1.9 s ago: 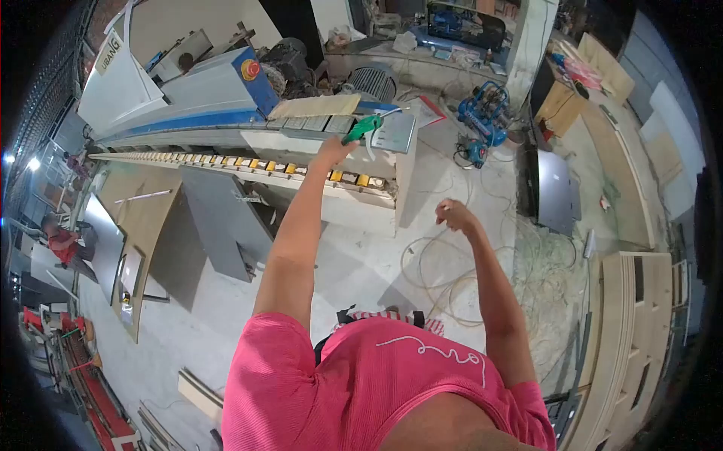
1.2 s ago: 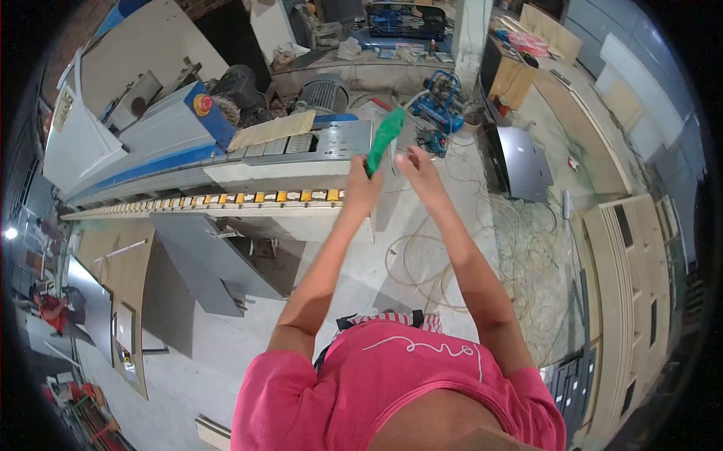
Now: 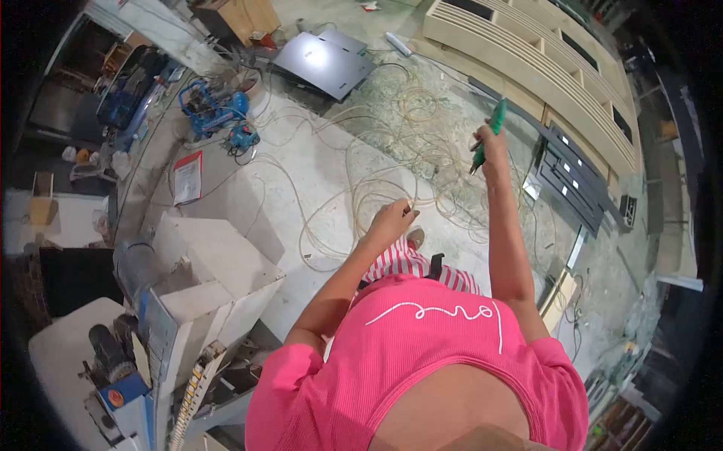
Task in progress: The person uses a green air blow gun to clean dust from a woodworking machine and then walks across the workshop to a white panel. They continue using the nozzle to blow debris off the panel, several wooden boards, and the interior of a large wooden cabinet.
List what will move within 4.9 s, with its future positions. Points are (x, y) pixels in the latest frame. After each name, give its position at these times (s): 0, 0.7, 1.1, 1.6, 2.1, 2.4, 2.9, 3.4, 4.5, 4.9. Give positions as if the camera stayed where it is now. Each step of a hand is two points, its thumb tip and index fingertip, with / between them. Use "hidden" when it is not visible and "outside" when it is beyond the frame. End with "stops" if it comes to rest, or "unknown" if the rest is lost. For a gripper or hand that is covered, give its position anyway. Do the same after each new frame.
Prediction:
green air blow gun: (494, 126) (503, 46) (473, 5) outside outside outside outside outside outside outside
left hand: (415, 211)/(405, 211) (431, 78)/(421, 80) (369, 8)/(363, 12) outside outside outside outside outside outside outside
right hand: (480, 126)/(484, 121) (495, 41)/(498, 45) (464, 2)/(470, 8) outside outside outside outside outside outside outside

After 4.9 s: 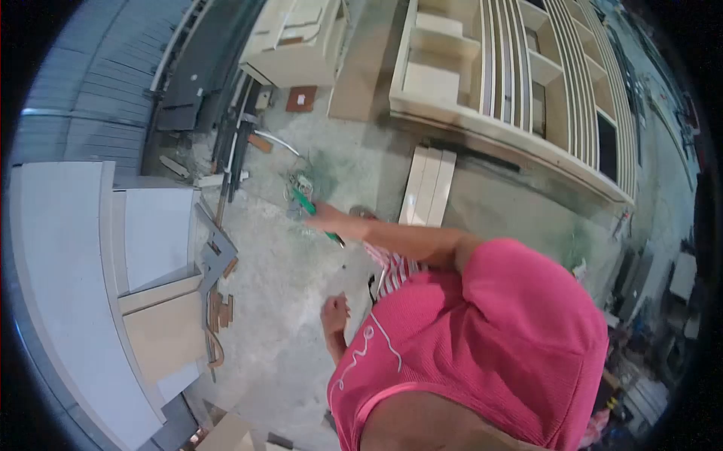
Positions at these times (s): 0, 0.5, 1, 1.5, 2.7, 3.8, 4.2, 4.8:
green air blow gun: (308, 206) (248, 176) (208, 233) (172, 269) (164, 280) (33, 214) (30, 190) (32, 235)
left hand: (342, 293)/(344, 301) (245, 268)/(251, 278) (198, 294)/(203, 300) (193, 309)/(199, 312) (163, 328)/(170, 330) (117, 284)/(124, 286) (110, 279)/(117, 283) (108, 293)/(114, 294)
right hand: (310, 221)/(313, 212) (243, 191)/(251, 183) (202, 246)/(212, 235) (171, 281)/(177, 267) (166, 290)/(169, 282) (35, 222)/(35, 212) (30, 195)/(32, 192) (34, 241)/(33, 235)

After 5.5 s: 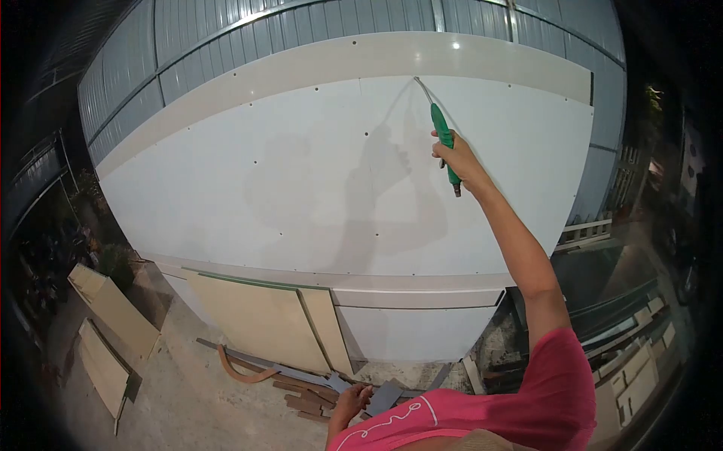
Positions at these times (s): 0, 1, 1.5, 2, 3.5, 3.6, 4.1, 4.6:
green air blow gun: (443, 133) (504, 129) (367, 85) (352, 96) (288, 137) (265, 134) (211, 118) (183, 165)
left hand: (371, 386)/(370, 395) (372, 390)/(370, 397) (336, 404)/(336, 410) (295, 413)/(298, 418) (171, 354)/(171, 357) (125, 306)/(126, 309) (74, 234)/(73, 244) (115, 172)/(116, 175)
right hand: (436, 148)/(434, 138) (493, 139)/(494, 128) (353, 98)/(362, 91) (336, 109)/(345, 105) (275, 146)/(285, 147) (252, 140)/(264, 143) (200, 125)/(212, 126) (175, 174)/(187, 167)

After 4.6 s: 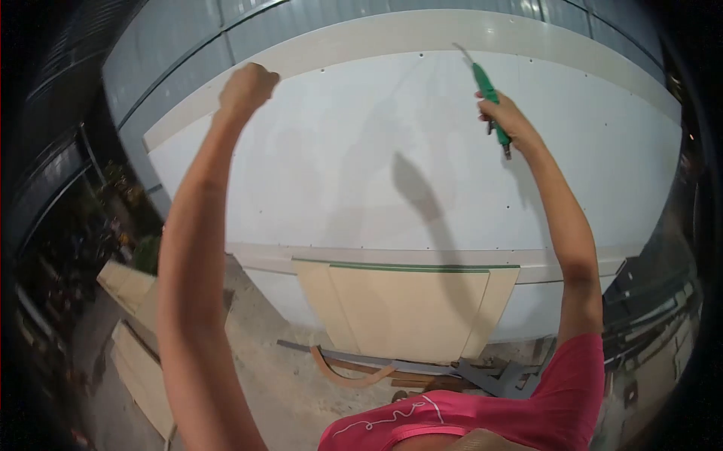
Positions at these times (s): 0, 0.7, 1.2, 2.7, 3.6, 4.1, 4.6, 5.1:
green air blow gun: (489, 94) (427, 99) (317, 112) (192, 128) (191, 148) (199, 156) (231, 229) (247, 243)
left hand: (270, 82)/(262, 91) (436, 141)/(418, 114) (335, 155)/(314, 121) (206, 144)/(205, 138) (200, 156)/(203, 152) (208, 168)/(208, 161) (243, 250)/(238, 235) (252, 258)/(251, 247)
right hand: (480, 102)/(477, 98) (415, 105)/(421, 102) (302, 123)/(315, 118) (185, 142)/(197, 140) (186, 161)/(199, 152) (194, 170)/(209, 160) (221, 242)/(231, 234) (240, 253)/(252, 246)

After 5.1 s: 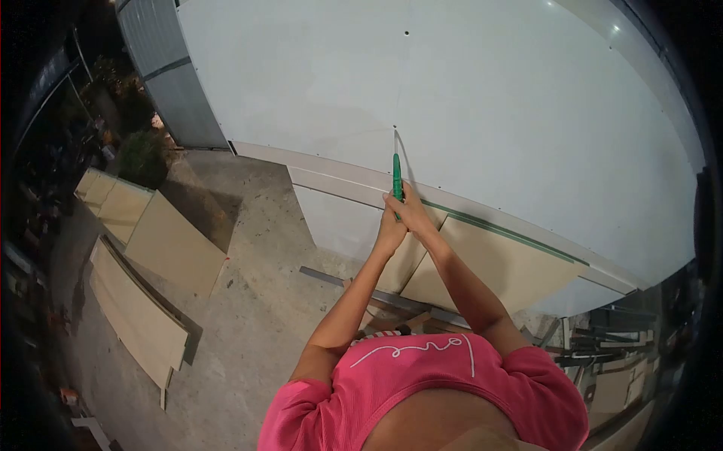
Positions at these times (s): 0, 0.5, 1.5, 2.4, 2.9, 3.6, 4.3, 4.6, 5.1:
green air blow gun: (396, 180) (407, 188) (476, 239) (554, 261) (613, 253) (651, 225) (678, 196) (671, 195) (610, 151)
left hand: (414, 212)/(402, 189) (421, 218)/(415, 207) (479, 264)/(477, 257) (548, 285)/(546, 273) (599, 269)/(602, 257) (636, 244)/(643, 228) (669, 217)/(672, 201) (660, 219)/(664, 196) (597, 190)/(599, 154)
right hand: (385, 196)/(393, 185) (397, 204)/(406, 190) (468, 247)/(471, 241) (553, 268)/(547, 264) (611, 254)/(606, 254) (646, 228)/(644, 227) (676, 197)/(673, 193) (664, 196)/(660, 187) (596, 158)/(587, 141)

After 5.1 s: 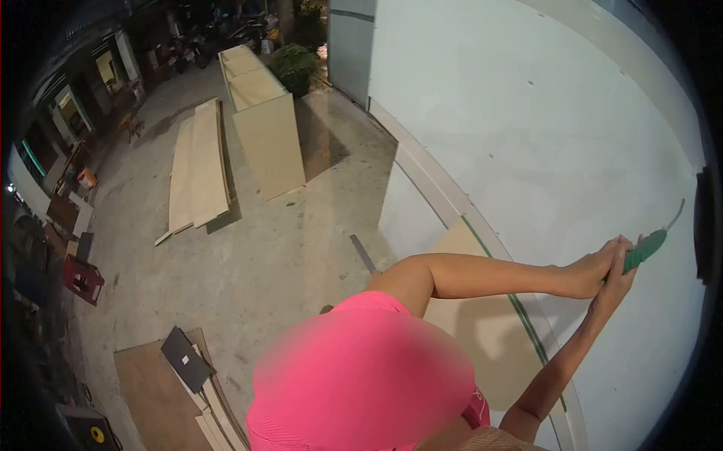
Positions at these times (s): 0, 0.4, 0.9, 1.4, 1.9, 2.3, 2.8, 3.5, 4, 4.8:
green air blow gun: (642, 251) (476, 108) (406, 87) (412, 56) (406, 38) (388, 4) (388, 11) (376, 9) (369, 2) (366, 51)
left hand: (611, 282)/(629, 246) (457, 146)/(462, 107) (397, 113)/(400, 88) (405, 75)/(408, 56) (398, 53)/(399, 39) (386, 19)/(385, 7) (383, 22)/(386, 13) (375, 19)/(376, 11) (373, 11)/(373, 7) (371, 65)/(366, 55)
right hand: (624, 247)/(626, 236) (449, 109)/(473, 106) (397, 89)/(408, 85) (400, 56)/(414, 57) (395, 42)/(406, 43) (378, 11)/(390, 3) (383, 15)/(392, 14) (368, 13)/(381, 9) (362, 5)/(374, 4) (360, 56)/(370, 54)

